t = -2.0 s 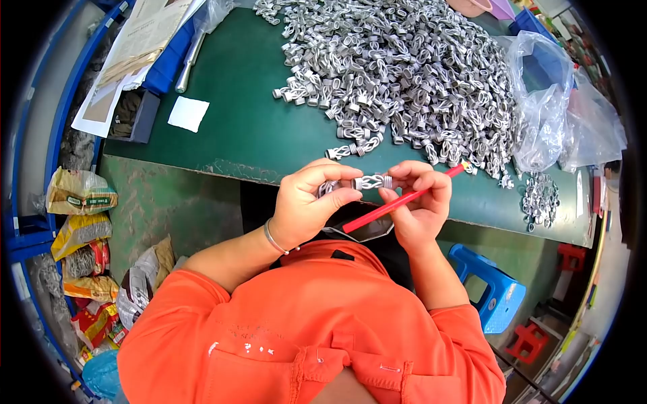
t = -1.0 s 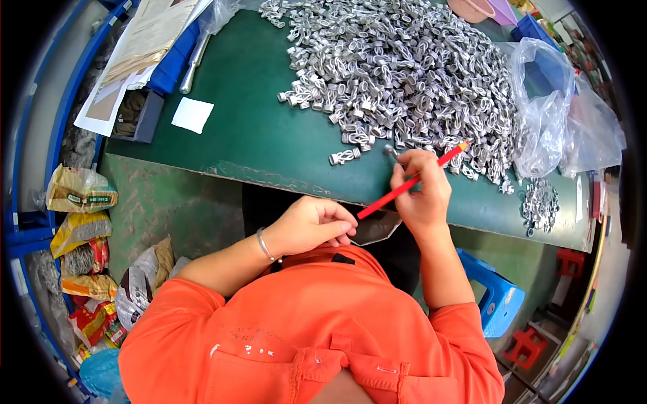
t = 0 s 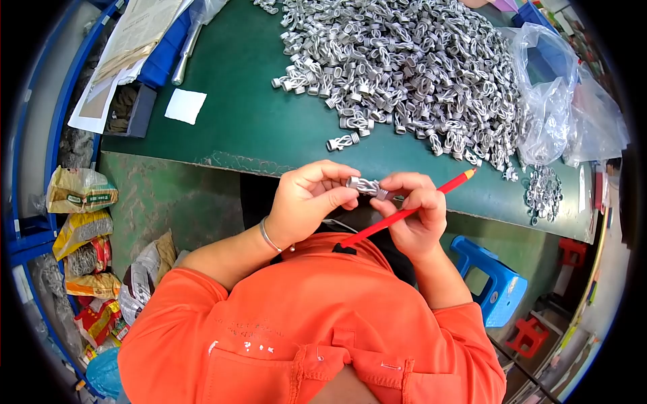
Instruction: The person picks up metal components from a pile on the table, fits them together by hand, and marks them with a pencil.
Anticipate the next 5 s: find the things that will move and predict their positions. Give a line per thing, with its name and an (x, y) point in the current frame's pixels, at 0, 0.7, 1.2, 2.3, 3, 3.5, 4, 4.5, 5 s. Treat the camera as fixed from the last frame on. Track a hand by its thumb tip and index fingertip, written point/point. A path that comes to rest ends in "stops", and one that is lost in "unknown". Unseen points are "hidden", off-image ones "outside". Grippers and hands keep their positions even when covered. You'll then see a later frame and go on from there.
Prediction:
red pencil: (408, 209) (384, 167) (396, 200) (398, 193) (407, 218) (390, 152) (419, 193) (430, 210) (408, 138)
silver metal component: (366, 187) (306, 170) (318, 178) (316, 186) (323, 197) hidden hidden hidden hidden
silver metal component: (343, 142) (352, 151) (358, 181) (330, 191) (328, 201) hidden hidden hidden hidden
silver metal component: hidden hidden hidden (362, 186) (355, 211) hidden hidden hidden hidden
silver metal component: hidden hidden hidden (360, 128) (360, 128) (362, 127) (382, 176) (370, 169) (320, 144)
left hand: (351, 195)/(356, 178) (330, 174)/(328, 149) (349, 187)/(351, 171) (352, 197)/(352, 182) (343, 205)/(351, 199) (347, 211)/(344, 200) (364, 180)/(369, 164) (363, 159)/(381, 155) (344, 150)/(340, 145)
right hand: (374, 200)/(405, 203) (372, 163)/(379, 159) (365, 191)/(394, 194) (375, 182)/(391, 174) (374, 205)/(405, 201) (371, 145)/(390, 141) (393, 185)/(418, 178) (395, 190)/(428, 195) (393, 127)/(403, 125)

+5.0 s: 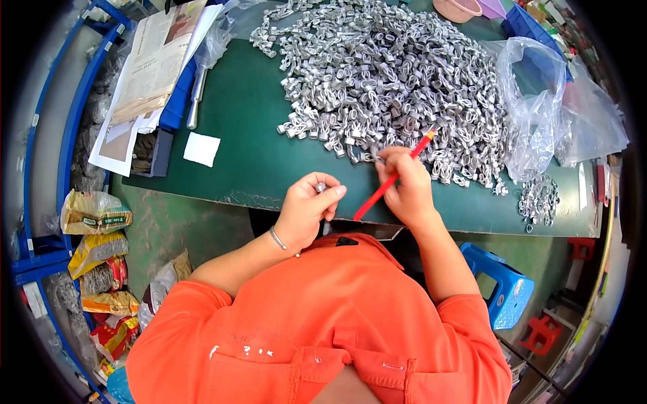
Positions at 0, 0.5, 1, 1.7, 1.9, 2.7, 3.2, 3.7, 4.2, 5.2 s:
red pencil: (394, 176) (403, 209) (399, 185) (403, 206) (402, 213) (366, 171) (404, 212) (396, 178) (394, 164) (409, 181)
silver metal component: (320, 188) (346, 189) (322, 188) (327, 190) (335, 198) (340, 241) hidden hidden hidden hidden
silver metal component: (379, 159) (372, 193) (334, 190) (337, 191) (345, 197) (339, 228) hidden hidden hidden hidden
silver metal component: hidden (371, 155) (371, 155) (364, 191) (369, 199) (351, 231) hidden hidden hidden hidden
silver metal component: hidden hidden hidden (351, 153) (351, 153) (351, 154) (369, 195) (335, 199) (327, 186) (332, 240)
silver metal component: hidden hidden hidden hidden hidden hidden hidden hidden (380, 148) (343, 235)
left hand: (341, 190)/(338, 184) (368, 201)/(365, 184) (328, 170)/(336, 172) (353, 199)/(351, 184) (361, 207)/(363, 192) (343, 228)/(354, 227) (354, 217)/(359, 206) (334, 183)/(343, 178) (343, 182)/(342, 179) (346, 222)/(359, 221)
right hand: (382, 166)/(389, 165) (384, 194)/(401, 193) (384, 172)/(394, 176) (381, 193)/(400, 190) (382, 201)/(400, 198) (355, 166)/(366, 163) (384, 197)/(399, 196) (381, 168)/(392, 167) (382, 155)/(394, 158) (392, 173)/(404, 173)

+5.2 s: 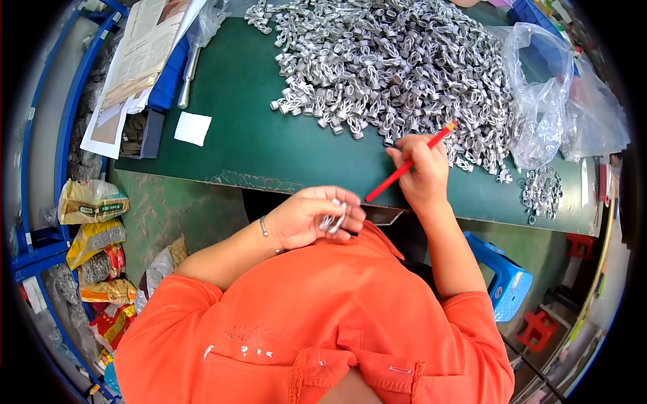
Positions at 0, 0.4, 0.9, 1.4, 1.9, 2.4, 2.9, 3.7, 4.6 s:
red pencil: (410, 162) (414, 163) (424, 209) (411, 219) (415, 178) (413, 205) (394, 155) (432, 154) (410, 202)
silver metal component: (390, 142) (392, 144) (381, 191) (351, 192) (329, 175) (335, 168) (314, 168) (337, 177) (338, 185)
silver metal component: hidden hidden hidden hidden (382, 153) (372, 174) (360, 179) (343, 187) (348, 183)
silver metal component: hidden hidden hidden hidden (376, 130) (376, 130) (376, 130) (350, 182) (359, 183)
silver metal component: hidden hidden hidden hidden hidden hidden hidden (415, 142) (380, 184)
left hand: (342, 204)/(356, 203) (342, 209)/(352, 206) (365, 195)/(369, 184) (344, 173)/(358, 172) (350, 176)/(351, 168) (352, 168)/(360, 161) (339, 163)/(335, 163) (355, 174)/(356, 173) (371, 192)/(371, 175)
right hand: (392, 152)/(406, 152) (399, 146)/(411, 150) (401, 190)/(418, 187) (381, 202)/(406, 206) (398, 153)/(414, 161) (388, 186)/(415, 187) (381, 144)/(394, 144) (425, 145)/(430, 142) (388, 191)/(411, 190)

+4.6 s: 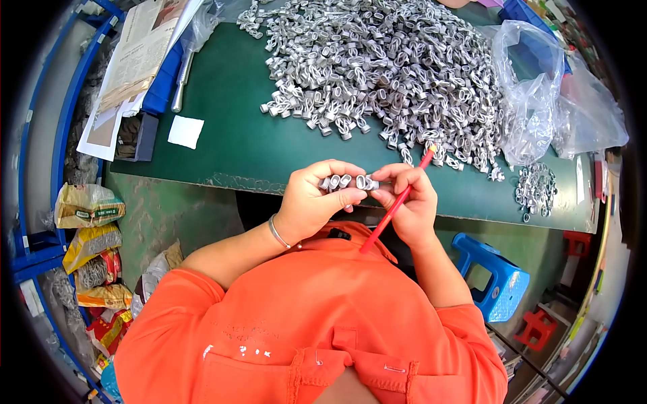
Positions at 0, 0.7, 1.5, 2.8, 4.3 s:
red pencil: (398, 200) (422, 185) (428, 231) (416, 207) (414, 203)
silver metal component: hidden (409, 159) (382, 188) (353, 181) (341, 183)
silver metal component: hidden hidden hidden (386, 187) (348, 182)
left hand: (358, 190)/(358, 174) (340, 203)/(350, 203) (376, 184)/(385, 176) (381, 195)/(380, 176) (370, 187)/(372, 176)
right hand: (376, 189)/(398, 188) (411, 175)/(425, 173) (398, 219)/(424, 224) (392, 195)/(411, 202) (389, 197)/(415, 191)

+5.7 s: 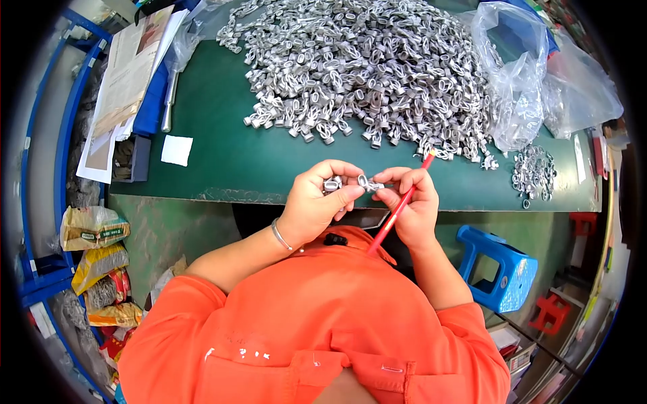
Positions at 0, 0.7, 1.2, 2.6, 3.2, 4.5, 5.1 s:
red pencil: (401, 203) (387, 157) (428, 194) (389, 197) (302, 135) (410, 172) (409, 206)
silver metal component: (329, 186) (309, 249) hidden hidden hidden hidden hidden
silver metal component: (335, 183) (319, 245) hidden hidden hidden hidden hidden
silver metal component: (337, 187) (326, 247) hidden hidden hidden hidden hidden
silver metal component: (370, 185) (330, 239) hidden hidden hidden hidden hidden
silver metal component: hidden hidden (386, 180) (319, 174) (240, 126) (327, 194) (332, 197)
silver metal component: hidden hidden hidden (347, 175) (242, 121) (334, 185) (341, 187)
silver metal component: hidden hidden hidden hidden hidden (392, 158) (370, 192)
left hand: (356, 187)/(359, 174) (328, 227)/(341, 227) (351, 228)/(359, 219) (337, 180)/(338, 168) (243, 127)/(237, 103) (349, 190)/(350, 182) (358, 197)/(360, 183)
right hand: (383, 189)/(403, 187) (374, 149)/(386, 146) (404, 172)/(418, 175) (357, 189)/(383, 186) (292, 140)/(285, 123) (395, 162)/(407, 161) (388, 194)/(404, 185)

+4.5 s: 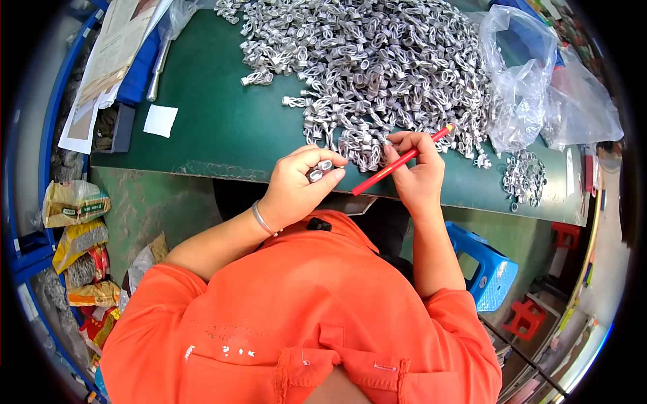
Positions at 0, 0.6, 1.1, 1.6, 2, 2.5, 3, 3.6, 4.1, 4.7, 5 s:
red pencil: (403, 160) (401, 195) (397, 222) (393, 178) (408, 199) (399, 213) (408, 215) (405, 200) (406, 206) (409, 161) (420, 180)
silver metal component: (386, 143) (362, 176) (357, 187) hidden hidden hidden hidden hidden hidden hidden hidden
silver metal component: hidden hidden hidden hidden (383, 173) (368, 195) (329, 207) (340, 181) (331, 190) (305, 222) hidden
silver metal component: hidden hidden hidden hidden hidden hidden hidden (372, 178) (373, 190) (330, 230) hidden
silver metal component: hidden hidden hidden hidden hidden hidden hidden (397, 140) (397, 140) (393, 140) (393, 153)
left hand: (339, 173)/(341, 164) (348, 181)/(352, 166) (345, 192)/(350, 177) (315, 192)/(322, 192) (351, 195)/(353, 177) (348, 183)/(352, 179) (345, 182)/(356, 192) (360, 187)/(360, 176) (355, 193)/(362, 182) (322, 197)/(328, 206) (319, 194)/(330, 188)
right hand: (389, 148)/(402, 148) (380, 180)/(398, 172) (361, 207)/(392, 214) (371, 172)/(391, 170) (391, 184)/(412, 179) (376, 200)/(402, 201) (387, 190)/(406, 201) (381, 183)/(399, 192) (384, 189)/(402, 186) (408, 151)/(411, 148) (409, 160)/(422, 162)

